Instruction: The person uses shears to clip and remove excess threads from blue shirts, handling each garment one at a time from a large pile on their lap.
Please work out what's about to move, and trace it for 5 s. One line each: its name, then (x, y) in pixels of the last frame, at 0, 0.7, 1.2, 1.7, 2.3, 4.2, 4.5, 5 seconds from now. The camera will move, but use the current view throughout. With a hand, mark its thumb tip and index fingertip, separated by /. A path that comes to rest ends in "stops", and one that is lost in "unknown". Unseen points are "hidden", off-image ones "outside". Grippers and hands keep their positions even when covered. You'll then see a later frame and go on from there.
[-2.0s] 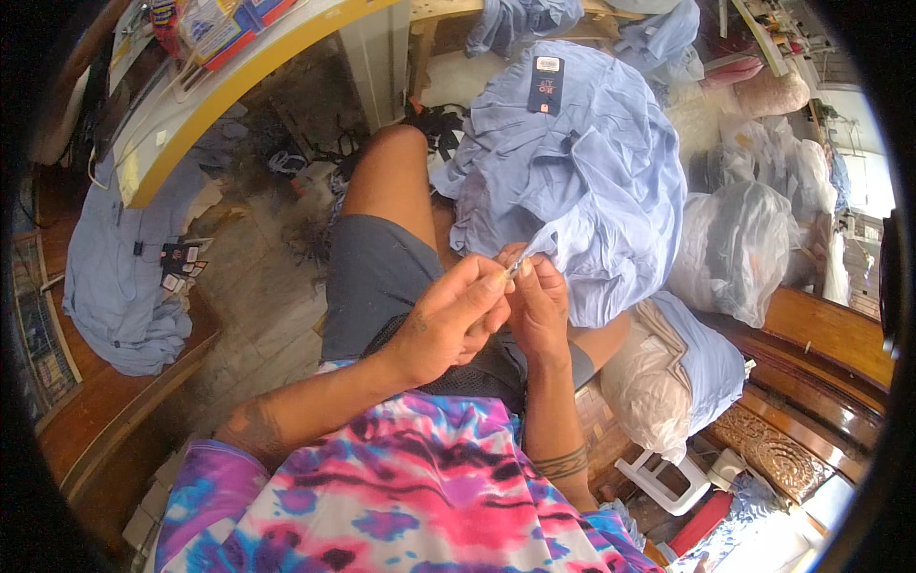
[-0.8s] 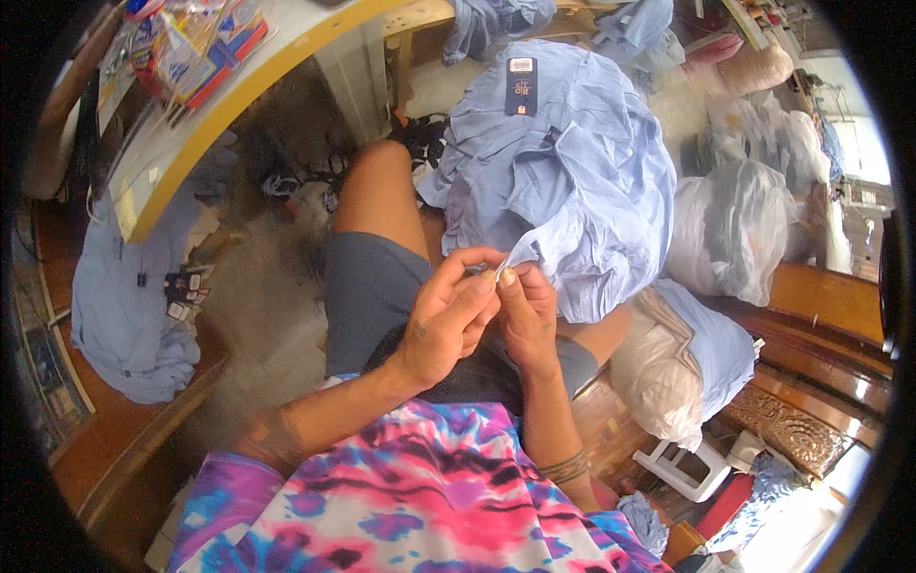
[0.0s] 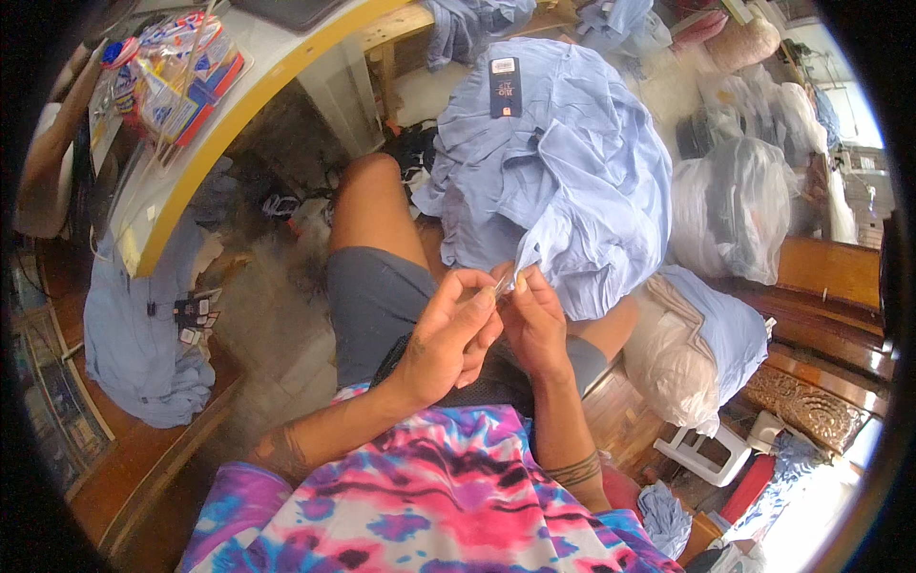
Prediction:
small metal thread snips: (499, 286) (494, 284) (491, 277) (492, 279) (503, 286) (510, 251) (526, 260) (518, 259)
light blue shirt with hang tag: (551, 191) (545, 191) (545, 189) (565, 186) (591, 200) (581, 179) (585, 186) (570, 187)
left hand: (483, 291)/(494, 290) (480, 287)/(490, 292) (477, 265)/(493, 275) (491, 273)/(508, 264) (504, 284)/(512, 273) (511, 214)/(533, 221) (526, 226)/(544, 231) (515, 223)/(528, 240)
right hand: (523, 277)/(506, 286) (520, 276)/(501, 283) (505, 284)/(499, 297) (521, 285)/(500, 278) (538, 270)/(509, 267) (550, 282)/(523, 267) (564, 225)/(528, 218) (539, 229)/(518, 247)

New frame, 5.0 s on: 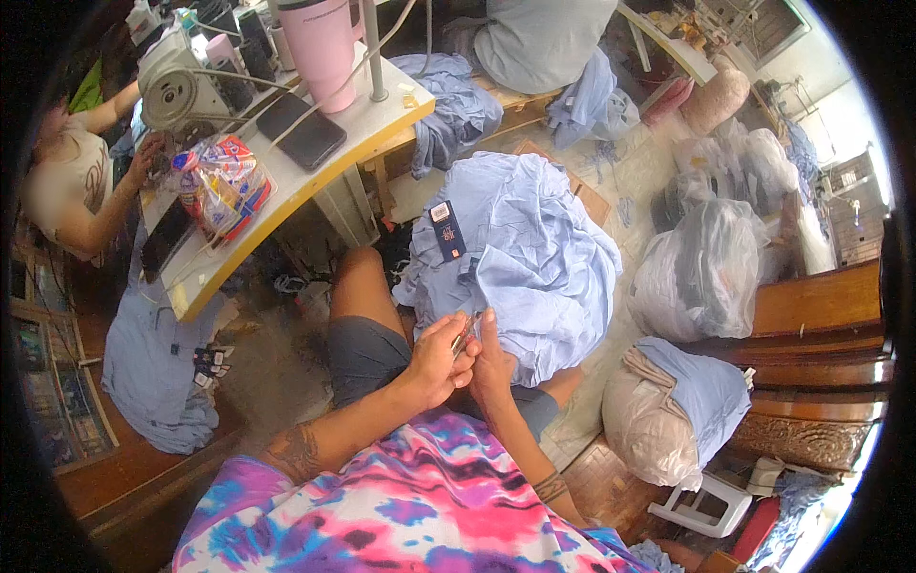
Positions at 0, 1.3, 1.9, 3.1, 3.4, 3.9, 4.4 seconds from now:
left hand: (458, 313)/(468, 325) (453, 314)/(470, 314) (453, 314)/(471, 315) (444, 308)/(460, 317) (442, 306)/(457, 314) (440, 303)/(453, 315) (448, 316)/(462, 328)

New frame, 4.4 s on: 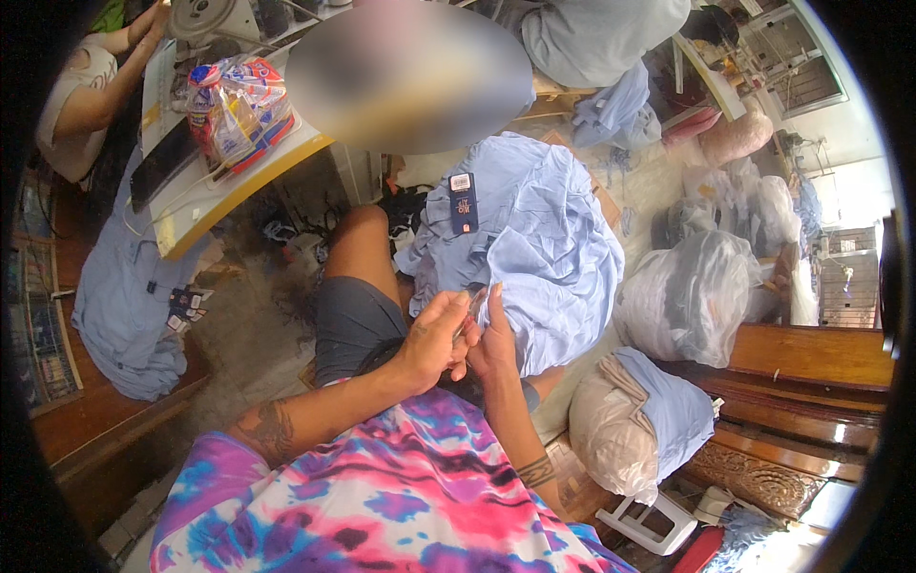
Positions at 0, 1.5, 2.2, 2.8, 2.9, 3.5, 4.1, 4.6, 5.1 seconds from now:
small metal thread snips: (467, 315) (468, 309) (466, 313) (463, 307) (460, 305) (428, 251) (454, 288) (448, 296) (456, 297)
left hand: (460, 295)/(472, 309) (462, 290)/(471, 301) (463, 288)/(473, 299) (458, 283)/(466, 299) (456, 281)/(464, 298) (424, 233)/(447, 248) (477, 295)/(470, 302) (459, 303)/(458, 311) (459, 306)/(456, 311)
right hand: (498, 287)/(474, 294) (496, 292)/(466, 305) (500, 288)/(466, 308) (490, 291)/(464, 311) (487, 292)/(464, 308) (483, 326)/(486, 319) (490, 301)/(469, 304) (490, 285)/(465, 282) (483, 290)/(461, 288)

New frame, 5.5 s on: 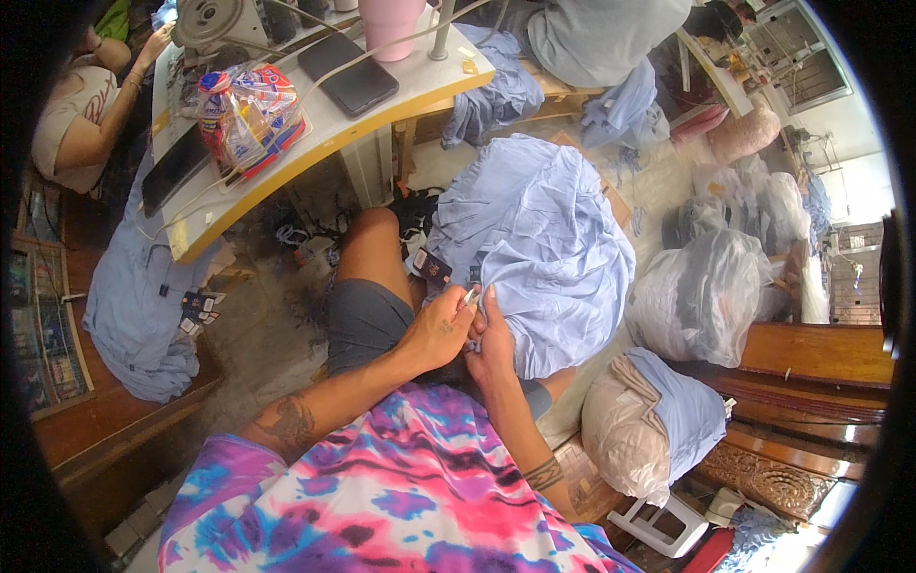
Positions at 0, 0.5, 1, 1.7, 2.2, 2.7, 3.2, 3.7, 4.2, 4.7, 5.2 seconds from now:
small metal thread snips: (467, 298) (469, 298) (463, 291) (459, 285) (462, 285) (469, 273) (466, 269) (478, 264) (477, 258) (466, 261) (464, 268)
left hand: (469, 307)/(467, 311) (471, 306)/(464, 309) (465, 300)/(457, 301) (464, 294)/(457, 296) (467, 286)/(465, 293) (472, 276)/(472, 280) (466, 283)/(462, 272) (478, 272)/(473, 261) (483, 267)/(482, 261) (473, 267)/(475, 264) (464, 273)/(468, 276)
right hand: (495, 291)/(473, 289) (493, 292)/(469, 296) (486, 294)/(469, 293) (475, 290)/(459, 290) (474, 300)/(458, 308) (482, 317)/(473, 312) (479, 273)/(464, 271) (495, 268)/(487, 268) (504, 259)/(483, 261) (494, 258)/(480, 261) (485, 268)/(475, 272)

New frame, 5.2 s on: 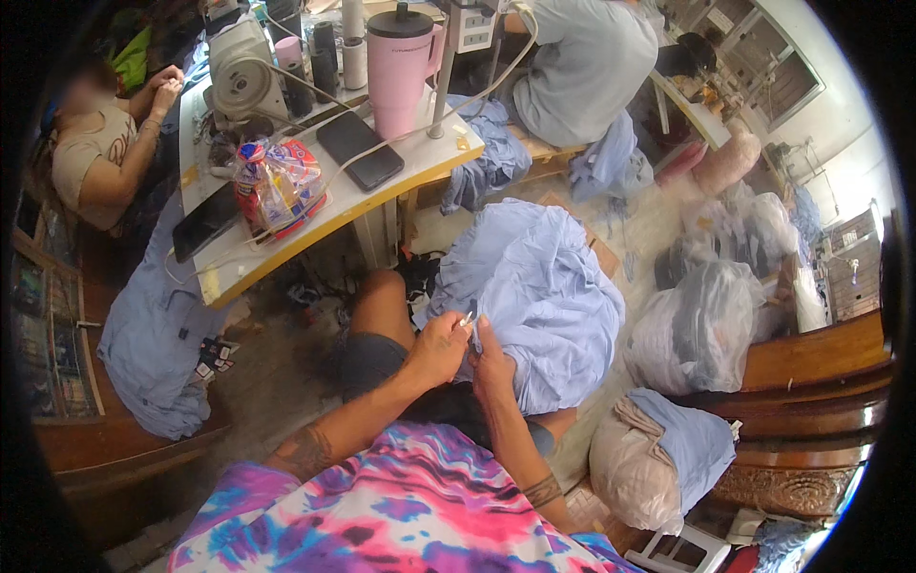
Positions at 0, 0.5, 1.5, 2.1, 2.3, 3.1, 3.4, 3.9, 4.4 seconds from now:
small metal thread snips: (465, 321) (458, 319) (465, 320) (472, 323) (467, 323) (453, 312) (469, 298) (514, 293) (641, 179)
light blue shirt with hang tag: (527, 318) (526, 318) (522, 317) (521, 317) (520, 317) (519, 323) (532, 313) (546, 314) (667, 245)
left hand: (465, 325)/(469, 328) (461, 319)/(464, 322) (468, 326)/(474, 321) (473, 332)/(471, 332) (469, 330)/(467, 327) (459, 308)/(464, 315) (476, 302)/(484, 301) (530, 297)/(521, 270) (672, 194)/(662, 178)
right hand: (483, 320)/(475, 325) (482, 321)/(467, 331) (496, 313)/(481, 317) (493, 315)/(476, 314) (488, 315)/(471, 316) (484, 338)/(468, 342) (501, 323)/(482, 324) (591, 256)/(580, 250) (760, 146)/(746, 151)

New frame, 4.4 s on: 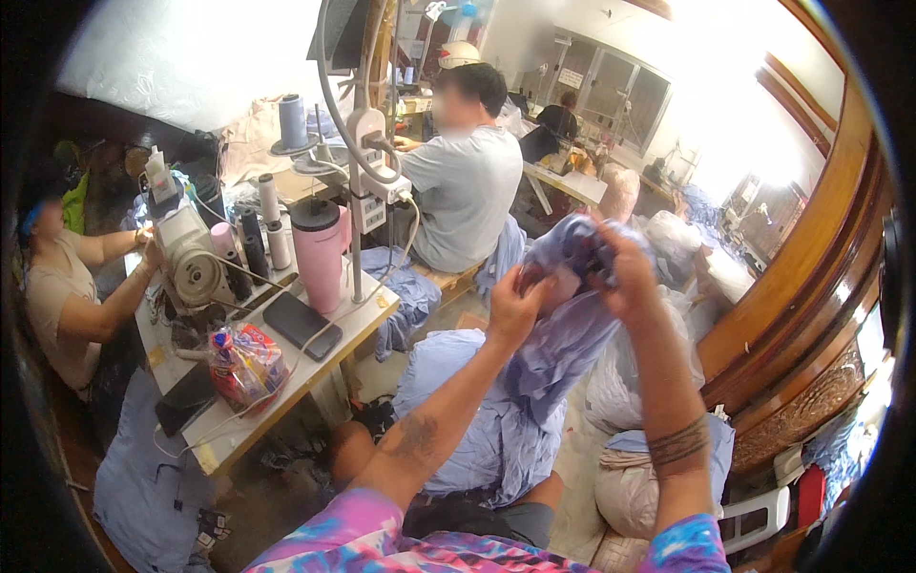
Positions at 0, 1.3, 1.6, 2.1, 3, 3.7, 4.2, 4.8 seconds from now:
small metal thread snips: (524, 282) (462, 375) (440, 357) (454, 421) (442, 359) (432, 377) (433, 392) (433, 427)
light blue shirt with hang tag: (558, 322) (491, 417) (480, 406) (478, 418) (487, 411) (488, 423) (482, 421) (466, 421)
left hand: (551, 283)/(540, 274) (480, 383)/(479, 381) (469, 358)/(459, 359) (471, 423)/(461, 419) (461, 363)/(460, 354) (438, 377)/(440, 368) (452, 394)/(440, 391) (452, 426)/(448, 434)
right hand: (600, 215)/(591, 225) (541, 386)/(533, 395) (516, 399)/(500, 403) (518, 415)/(503, 421) (506, 404)/(509, 405) (533, 399)/(531, 397) (490, 424)/(497, 417) (468, 454)/(474, 442)

